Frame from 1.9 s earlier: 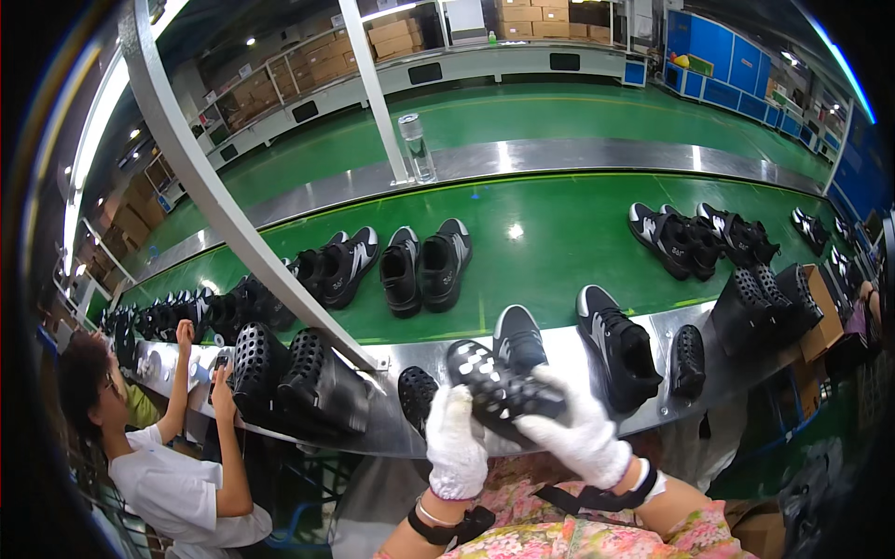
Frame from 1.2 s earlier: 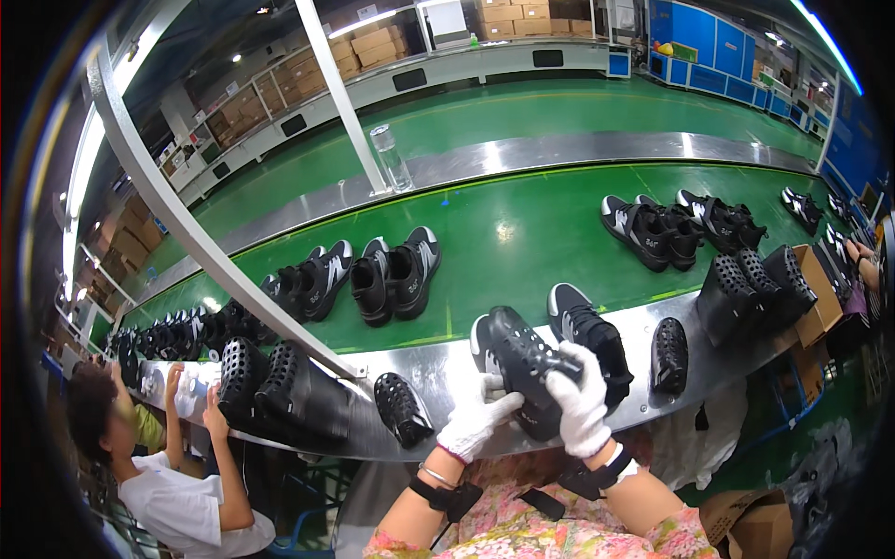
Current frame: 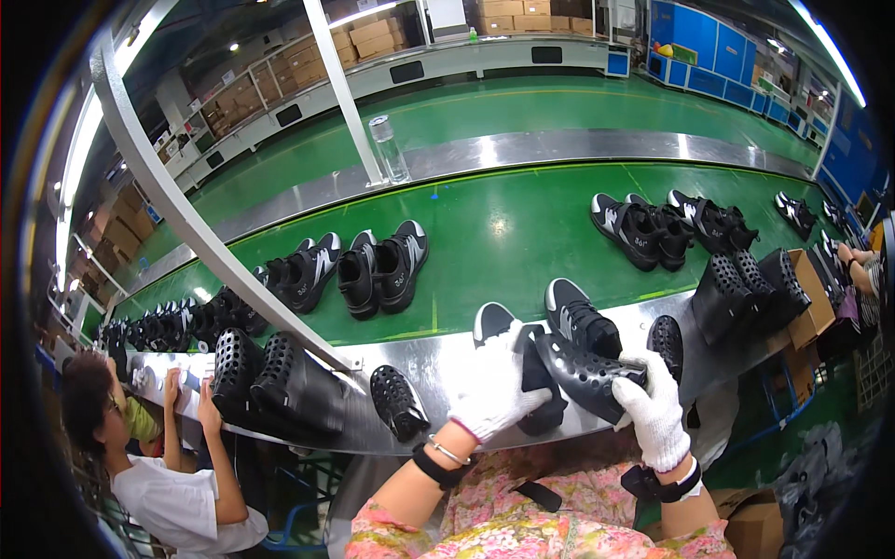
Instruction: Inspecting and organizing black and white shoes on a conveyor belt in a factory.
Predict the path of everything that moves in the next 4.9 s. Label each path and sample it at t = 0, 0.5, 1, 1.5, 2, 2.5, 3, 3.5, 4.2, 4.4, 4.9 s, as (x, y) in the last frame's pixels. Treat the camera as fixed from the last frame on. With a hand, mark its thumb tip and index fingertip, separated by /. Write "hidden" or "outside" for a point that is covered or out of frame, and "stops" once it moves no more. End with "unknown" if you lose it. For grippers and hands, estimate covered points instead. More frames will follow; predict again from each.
black and white sneaker: (520, 366) (509, 353) (497, 364) (494, 350) (501, 362) (498, 365) (501, 367) (514, 358) (467, 252) (459, 254) (459, 254)
black and white sneaker: (582, 324) (582, 324) (582, 324) (582, 324) (582, 324) (582, 324) (582, 324) (582, 324) (507, 234) (499, 245) (499, 245)
black and white sneaker: (624, 231) (624, 231) (624, 231) (624, 231) (624, 231) (624, 231) (624, 231) (624, 231) (624, 231) (624, 231) (575, 221)
black and white sneaker: (661, 232) (661, 232) (661, 232) (661, 232) (661, 232) (661, 232) (661, 232) (661, 232) (661, 232) (661, 232) (609, 211)
black perforated shoe insert: (587, 377) (531, 388) hidden hidden hidden hidden hidden hidden hidden hidden hidden
left hand: (546, 390)/(516, 322) (513, 361)/(508, 343) (513, 355)/(512, 342) (515, 379)/(519, 354) (505, 379)/(515, 353) (478, 395)/(467, 373) (487, 399)/(482, 378) (517, 380)/(490, 359) (503, 423)/(497, 409) (505, 424)/(498, 409) (514, 428)/(509, 408)
right hand: (625, 382)/(625, 356) (558, 379)/(576, 356) (505, 376)/(525, 343) (503, 368)/(518, 351) (531, 353)/(524, 342) (521, 356)/(518, 344) (523, 356)/(518, 345) (589, 413)/(597, 365) (478, 276)/(489, 264) (573, 231)/(575, 221) (597, 255)/(598, 247)

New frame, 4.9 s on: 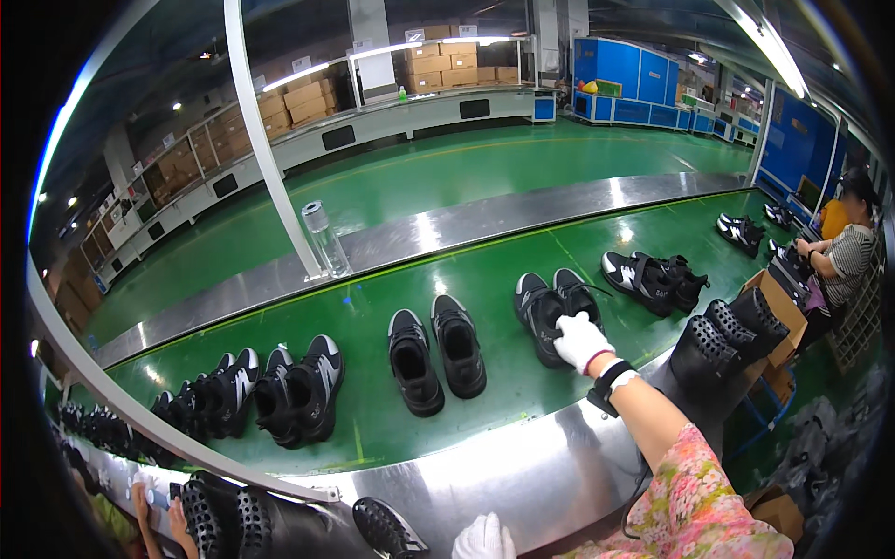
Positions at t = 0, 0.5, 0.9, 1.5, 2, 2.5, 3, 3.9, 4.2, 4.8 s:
black and white sneaker: (540, 319) (495, 461) (509, 444) stops
black and white sneaker: (576, 300) (581, 446) (651, 456) (651, 456) (651, 456) (651, 456) (598, 438) (602, 435) (603, 443) (577, 443)
black perforated shoe insert: (650, 423) (650, 423) (650, 423) (649, 413) (627, 447) (589, 469) (651, 448) hidden hidden hidden
left hand: (505, 530)/(495, 514) (507, 503)/(483, 482) (502, 505)/(496, 497) (563, 488)/(557, 480) (591, 496)/(548, 431) (559, 448)/(542, 426) (575, 435)/(574, 425) (598, 431)/(594, 417) (593, 463)/(557, 430) (568, 457)/(542, 426)
right hand: (560, 337)/(559, 327) (539, 505)/(549, 487) (676, 431)/(675, 411) (648, 437)/(650, 429) (651, 482)/(649, 472) (603, 499)/(615, 445) (665, 469)/(677, 438) (598, 462)/(603, 428) (634, 454)/(618, 415) (584, 447)/(588, 428)

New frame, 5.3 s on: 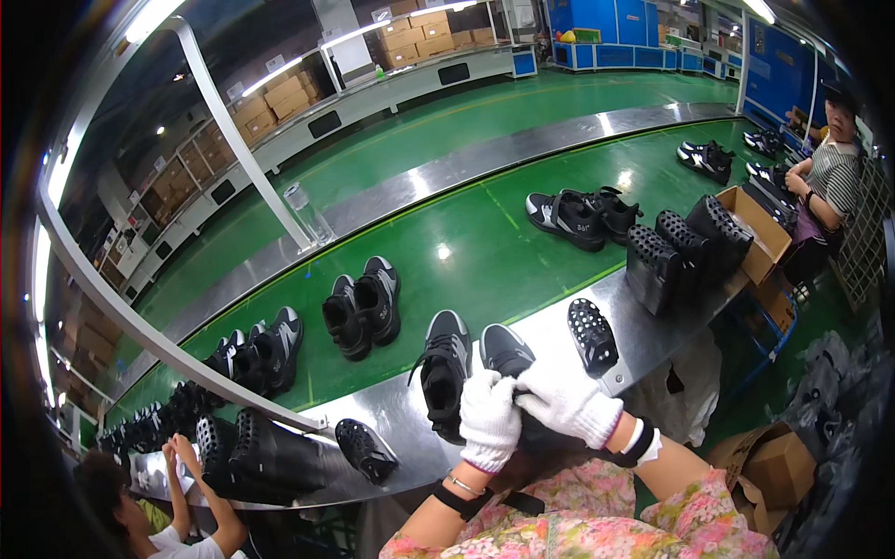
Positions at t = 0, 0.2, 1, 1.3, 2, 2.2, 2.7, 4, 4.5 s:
black and white sneaker: (515, 375) (519, 379) (521, 387) (514, 386) (498, 393) (506, 365) (509, 354) stops
black perforated shoe insert: (366, 450) (366, 450) (366, 450) (366, 450) (366, 450) (366, 450) (358, 447) (504, 425) (537, 416)
left hand: (508, 394)/(509, 381) (513, 400)/(518, 377) (498, 409)/(501, 381) (492, 405)/(492, 386) (500, 412)/(480, 393) (443, 445)/(423, 431) (360, 449)/(347, 447) (419, 398)/(407, 390) (457, 388)/(444, 368)
right hand: (525, 400)/(524, 389) (567, 354)/(564, 343) (541, 360)/(543, 364) (535, 393)/(535, 396) (528, 450)/(523, 426) (558, 395)/(546, 382) (391, 469)/(376, 446) (522, 440)/(521, 404) (560, 429)/(557, 397)

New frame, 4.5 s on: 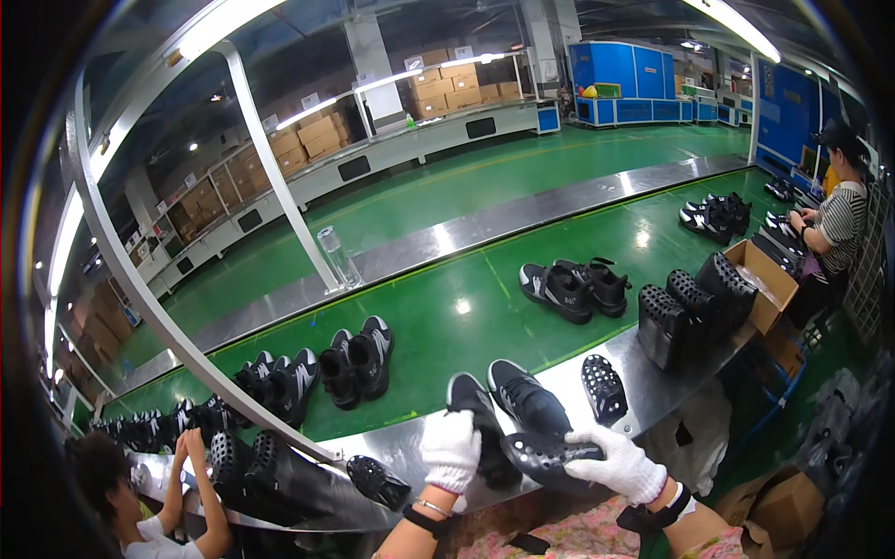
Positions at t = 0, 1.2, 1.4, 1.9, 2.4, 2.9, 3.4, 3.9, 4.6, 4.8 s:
black and white sneaker: (478, 423) (476, 438) (476, 448) (480, 448) (482, 452) (481, 452) (481, 452) (489, 419) (381, 364) (381, 364)
black and white sneaker: (529, 401) (529, 401) (529, 401) (529, 401) (529, 401) (529, 401) (529, 401) (516, 381) (410, 347) (410, 347)
left hand: (476, 434)/(465, 414) (496, 454)/(492, 451) (485, 465)/(470, 444) (487, 464)/(487, 440) (464, 475)/(442, 448) (466, 479)/(458, 457) (464, 490)/(446, 474) (489, 473)/(469, 455) (480, 488)/(469, 473) (487, 488)/(476, 472)
right hand: (572, 471)/(570, 443) (492, 447)/(503, 431) (507, 460)/(506, 438) (499, 440)/(492, 430) (496, 442)/(486, 431) (495, 440)/(486, 431) (552, 442)/(547, 418) (536, 460)/(527, 441) (535, 297)/(536, 287) (604, 302)/(598, 279)

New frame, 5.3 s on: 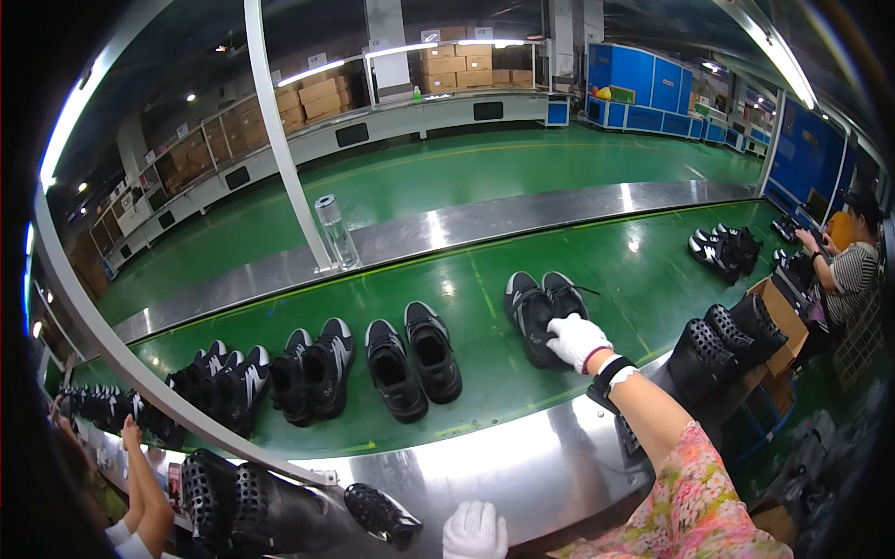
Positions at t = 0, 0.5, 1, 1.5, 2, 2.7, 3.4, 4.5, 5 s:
black and white sneaker: (531, 319) (494, 467) (499, 447) stops
black and white sneaker: (565, 300) (562, 443) (594, 456) (594, 456) (594, 456) (571, 452) stops
black perforated shoe insert: (628, 435) (628, 435) (628, 435) (659, 412) (534, 503) (649, 472) (627, 490) hidden hidden
left hand: (501, 522)/(489, 505) (498, 500)/(476, 477) (537, 510)/(530, 495) (564, 501)/(564, 481) (507, 481)/(487, 444) (574, 469)/(565, 455) (558, 444)/(547, 425) (546, 461)/(536, 449) (564, 472)/(558, 470)
right hand: (550, 345)/(552, 329) (540, 518)/(543, 495) (661, 440)/(657, 409) (681, 416)/(673, 397) (576, 524)/(558, 485) (668, 477)/(656, 457) (638, 493)/(642, 461) (557, 490)/(561, 456) (560, 470)/(556, 456)

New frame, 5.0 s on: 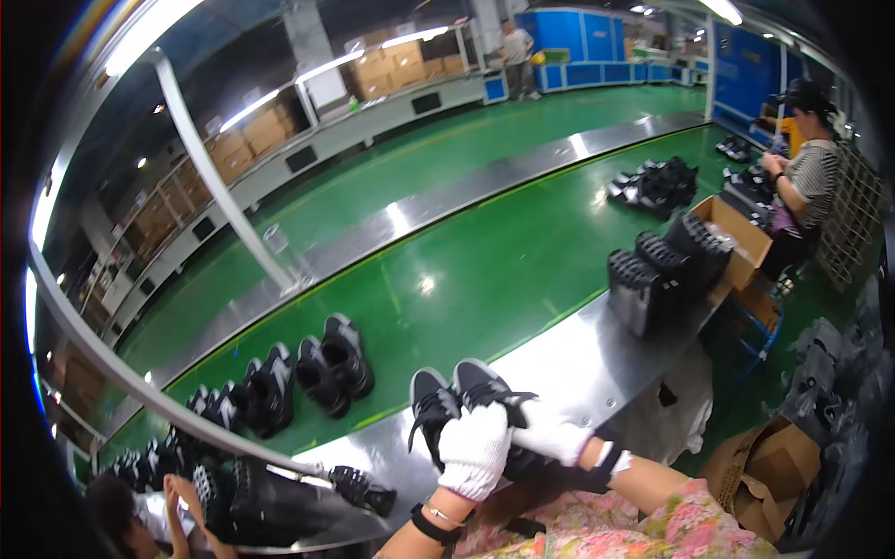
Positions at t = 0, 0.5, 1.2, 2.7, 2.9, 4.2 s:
black and white sneaker: (432, 408) (432, 408) (432, 408) (432, 408) (432, 408) (454, 446)
black and white sneaker: (492, 405) (493, 423) (493, 416) (502, 388) stops
left hand: (505, 424)/(496, 423) (475, 444)/(469, 435) (487, 440)/(477, 427) (334, 483)/(315, 467) (346, 487)/(321, 467) (456, 443)/(451, 432)
right hand: (501, 423)/(499, 410) (523, 408)/(518, 407) (503, 507)/(505, 450) (400, 520)/(382, 479) (401, 514)/(398, 465) (472, 459)/(483, 434)

